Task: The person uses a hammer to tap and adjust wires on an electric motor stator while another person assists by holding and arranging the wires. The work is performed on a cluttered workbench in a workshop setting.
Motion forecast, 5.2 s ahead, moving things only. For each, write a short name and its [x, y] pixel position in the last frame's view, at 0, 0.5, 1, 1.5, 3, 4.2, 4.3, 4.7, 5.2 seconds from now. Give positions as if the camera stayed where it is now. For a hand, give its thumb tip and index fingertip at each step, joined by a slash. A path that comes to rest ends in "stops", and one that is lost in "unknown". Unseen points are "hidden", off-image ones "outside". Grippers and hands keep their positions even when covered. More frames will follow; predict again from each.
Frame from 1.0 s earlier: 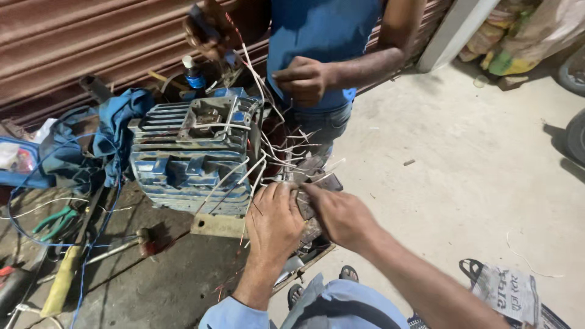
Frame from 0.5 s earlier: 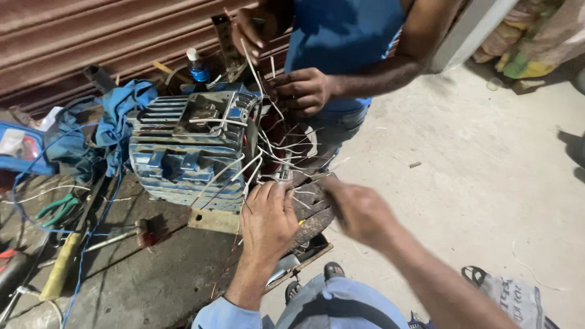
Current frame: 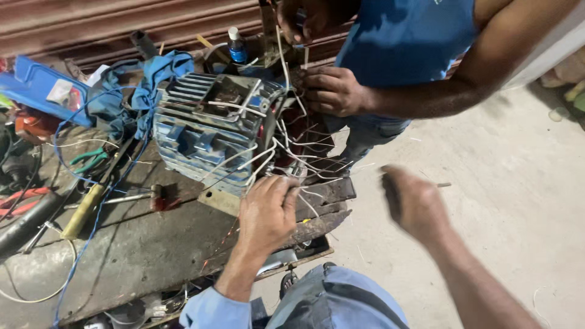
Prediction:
dark flat metal scraping blade: [392, 196] [358, 196] [355, 196] [318, 221] [364, 219] [374, 206] [363, 205] [323, 200] [316, 202]
left hand: [296, 192]/[294, 188] [297, 193]/[295, 191] [296, 196]/[296, 191] [294, 199]/[298, 190] [290, 200]/[295, 191] [294, 195]/[293, 190] [294, 192]/[291, 189] [287, 199]/[289, 189] [284, 198]/[285, 188]
right hand: [378, 187]/[373, 169] [353, 192]/[346, 177] [349, 194]/[345, 186] [306, 200]/[308, 210] [341, 216]/[350, 221] [365, 204]/[356, 183] [352, 204]/[339, 184] [329, 193]/[323, 175] [323, 201]/[315, 183]

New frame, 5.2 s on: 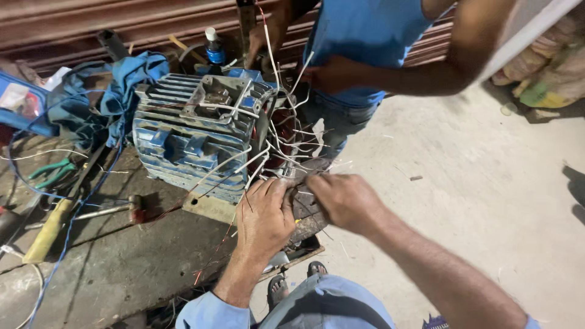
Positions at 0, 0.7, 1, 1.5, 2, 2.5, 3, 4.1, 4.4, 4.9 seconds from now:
dark flat metal scraping blade: [317, 198] [351, 198] [322, 220] [367, 177] [372, 208] [362, 214] [349, 212] [325, 211] [329, 217] [335, 226]
left hand: [289, 195]/[290, 185] [291, 194]/[290, 188] [288, 198]/[291, 188] [287, 203]/[295, 192] [289, 203]/[296, 194] [295, 206]/[305, 194] [297, 201]/[308, 191] [299, 197]/[304, 188] [301, 193]/[298, 187] [289, 193]/[289, 187]
right hand: [324, 198]/[316, 179] [340, 188]/[334, 175] [315, 202]/[309, 207] [348, 188]/[351, 182] [351, 211]/[357, 207] [351, 193]/[346, 196] [344, 211]/[347, 202] [323, 188]/[321, 200] [357, 189]/[351, 176] [315, 195]/[308, 179]

